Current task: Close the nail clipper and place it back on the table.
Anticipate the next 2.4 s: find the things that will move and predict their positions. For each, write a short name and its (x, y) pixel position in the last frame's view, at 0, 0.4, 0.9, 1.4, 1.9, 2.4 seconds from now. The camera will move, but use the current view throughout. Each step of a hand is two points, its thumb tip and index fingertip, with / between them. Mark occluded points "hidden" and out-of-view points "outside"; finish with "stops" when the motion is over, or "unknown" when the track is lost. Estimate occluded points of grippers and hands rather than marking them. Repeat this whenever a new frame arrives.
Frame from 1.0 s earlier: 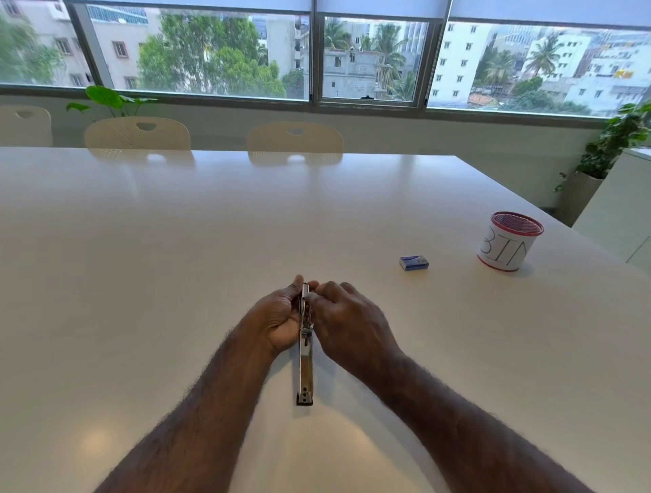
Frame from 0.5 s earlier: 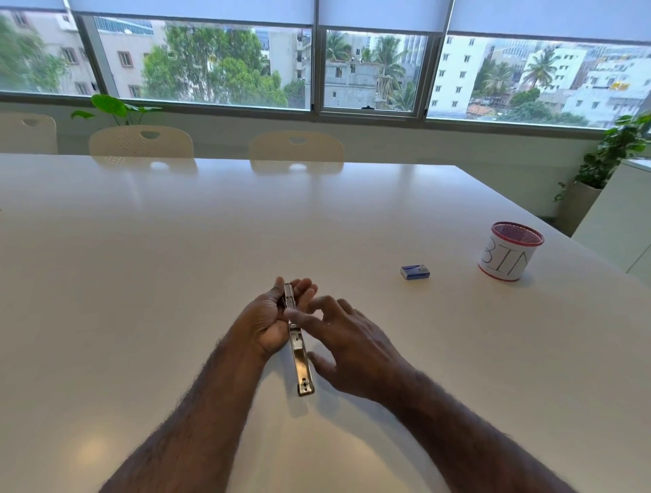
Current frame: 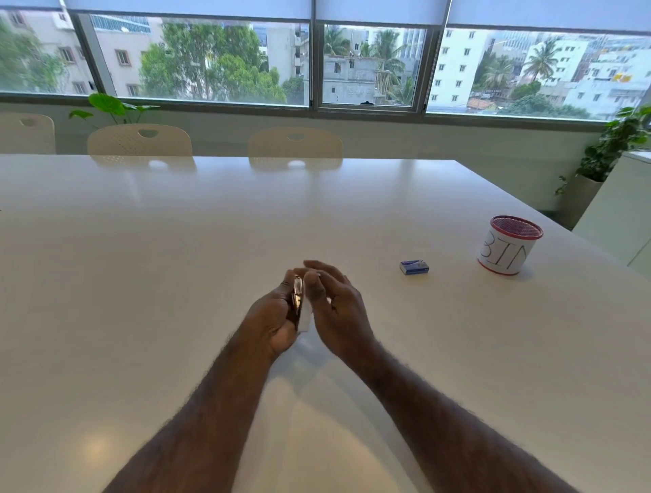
small metal stapler: (300, 304) (321, 307) (325, 300) (302, 275) (316, 311) (313, 313)
left hand: (295, 273)/(310, 275) (328, 290)/(338, 297) (338, 298)/(338, 296) (313, 281)/(303, 258) (315, 320)/(307, 302) (324, 331)/(306, 285)
right hand: (307, 274)/(296, 269) (330, 269)/(308, 278) (334, 268)/(312, 273) (321, 288)/(315, 284) (336, 316)/(331, 306) (325, 302)/(335, 286)

